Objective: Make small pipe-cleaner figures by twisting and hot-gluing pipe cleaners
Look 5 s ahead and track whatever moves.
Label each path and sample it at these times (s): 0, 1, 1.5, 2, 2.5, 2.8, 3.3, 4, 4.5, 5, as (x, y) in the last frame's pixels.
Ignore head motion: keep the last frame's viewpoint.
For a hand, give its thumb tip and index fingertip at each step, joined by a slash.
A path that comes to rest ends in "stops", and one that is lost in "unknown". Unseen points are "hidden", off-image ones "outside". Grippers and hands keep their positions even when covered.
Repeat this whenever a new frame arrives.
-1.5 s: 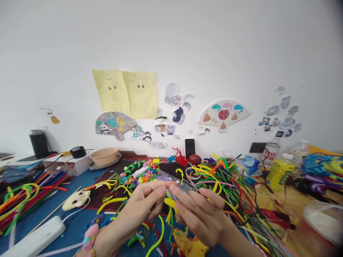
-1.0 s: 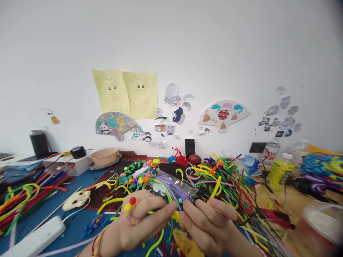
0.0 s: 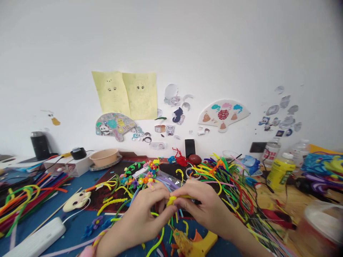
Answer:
yellow pipe-cleaner figure: (172, 201) (176, 191) (179, 205) (177, 189) (174, 182) (173, 184) (173, 184) (173, 185) (172, 196) (168, 181)
left hand: (175, 205)/(174, 208) (178, 189)/(178, 189) (179, 201)/(179, 200) (177, 187)/(177, 193) (173, 184)/(172, 185) (171, 185)/(170, 180) (169, 188)/(171, 186) (169, 187)/(172, 187) (176, 202)/(177, 197) (171, 182)/(167, 183)
right hand: (177, 198)/(171, 200) (184, 186)/(178, 187) (184, 191)/(177, 193) (183, 188)/(179, 191) (179, 190)/(171, 189) (180, 186)/(170, 185) (176, 183)/(175, 184) (174, 186)/(175, 192) (177, 197)/(178, 200) (175, 190)/(170, 186)

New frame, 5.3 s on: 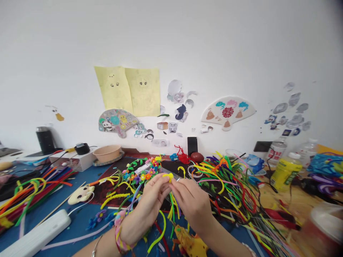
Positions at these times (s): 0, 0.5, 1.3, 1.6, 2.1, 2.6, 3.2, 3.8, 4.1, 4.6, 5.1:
yellow pipe-cleaner figure: (170, 177) (172, 179) (174, 186) (179, 192) (181, 197) (177, 186) (174, 179) (175, 178) (176, 180) (175, 178) (177, 183)
left hand: (171, 177)/(168, 178) (172, 178)/(172, 177) (176, 183)/(175, 181) (179, 188)/(179, 189) (181, 192)/(180, 194) (177, 182)/(177, 185) (170, 179)/(171, 179) (172, 179)/(172, 177) (171, 178)/(172, 179) (171, 176)/(171, 178) (171, 181)/(172, 183)
right hand: (175, 187)/(171, 183) (179, 182)/(175, 183) (180, 184)/(177, 185) (183, 184)/(179, 185) (182, 186)/(180, 187) (181, 184)/(179, 188) (177, 181)/(178, 179) (174, 179)/(176, 184) (174, 180)/(173, 187) (173, 179)/(173, 184) (170, 186)/(169, 190)

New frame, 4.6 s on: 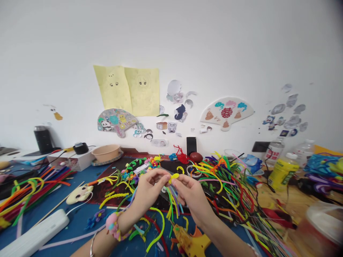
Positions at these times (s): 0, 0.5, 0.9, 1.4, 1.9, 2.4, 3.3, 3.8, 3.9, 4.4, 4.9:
left hand: (170, 175)/(170, 177) (170, 180)/(171, 182) (170, 181)/(170, 183) (172, 179)/(172, 186) (175, 178)/(174, 180) (177, 180)/(175, 181) (175, 180)/(176, 186) (172, 177)/(173, 182) stops
right hand: (172, 178)/(172, 184) (169, 185)/(168, 189) (172, 185)/(168, 189) (172, 185)/(173, 193) (176, 180)/(175, 183) (176, 177)/(173, 180) (174, 179)/(173, 179) (176, 180)/(171, 178) (176, 180)/(169, 178) stops

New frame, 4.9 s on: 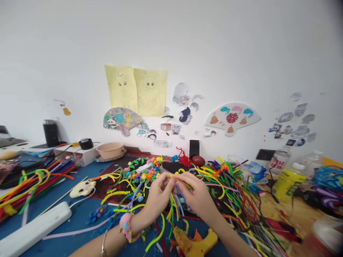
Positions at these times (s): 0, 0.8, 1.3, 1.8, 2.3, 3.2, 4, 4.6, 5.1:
yellow pipe-cleaner figure: (176, 176) (179, 179) (176, 178) (175, 174) (164, 162) (167, 167) (178, 180) stops
yellow-orange hot glue gun: (195, 244) (195, 244) (195, 244) (195, 244) (195, 244) (199, 197) (204, 198) stops
left hand: (176, 178)/(177, 183) (180, 183)/(181, 186) (180, 180)/(180, 182) (178, 175)/(177, 178) (163, 163)/(162, 161) (165, 166)/(165, 166) (178, 180)/(179, 180) stops
right hand: (179, 181)/(171, 178) (182, 179)/(181, 182) (180, 176)/(179, 178) (190, 170)/(184, 168) (208, 244)/(195, 231) (205, 210)/(189, 208) (203, 205)/(200, 221) (203, 205)/(196, 213) (203, 205)/(197, 211)

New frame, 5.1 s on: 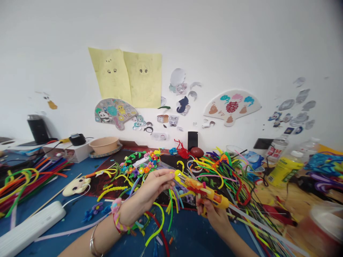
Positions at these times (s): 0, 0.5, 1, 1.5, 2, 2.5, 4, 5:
yellow pipe-cleaner figure: (177, 174) (178, 175) (177, 174) (177, 174) (178, 174) (178, 174) (170, 169) (172, 172)
yellow-orange hot glue gun: (204, 192) (205, 192) (205, 192) (205, 192) (205, 192) (205, 192) (187, 238) (187, 238)
left hand: (177, 175)/(178, 175) (176, 175)/(177, 174) (176, 176)/(177, 174) (176, 175)/(176, 174) (176, 176)/(177, 174) (175, 175)/(176, 174) (168, 166)/(169, 166) (169, 170)/(168, 168)
right hand: (203, 198)/(196, 204) (203, 198)/(197, 205) (203, 197)/(197, 207) (203, 197)/(198, 207) (202, 198)/(199, 208) (202, 197)/(199, 209) (204, 244)/(191, 225) (183, 192)/(176, 192)

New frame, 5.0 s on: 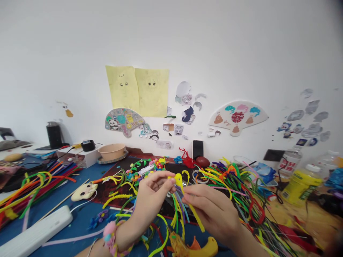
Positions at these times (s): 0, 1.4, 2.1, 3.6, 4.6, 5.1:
yellow pipe-cleaner figure: (178, 181) (181, 182) (178, 178) (181, 185) (180, 186) (183, 188)
left hand: (176, 179)/(175, 177) (178, 183)/(177, 179) (175, 179)/(174, 174) (180, 185)/(180, 182) (181, 189)/(178, 184) (184, 188)/(182, 184)
right hand: (190, 202)/(183, 202) (188, 206)/(178, 198) (186, 201)/(175, 195) (188, 202)/(184, 197) (189, 208)/(180, 191) (199, 200)/(195, 196)

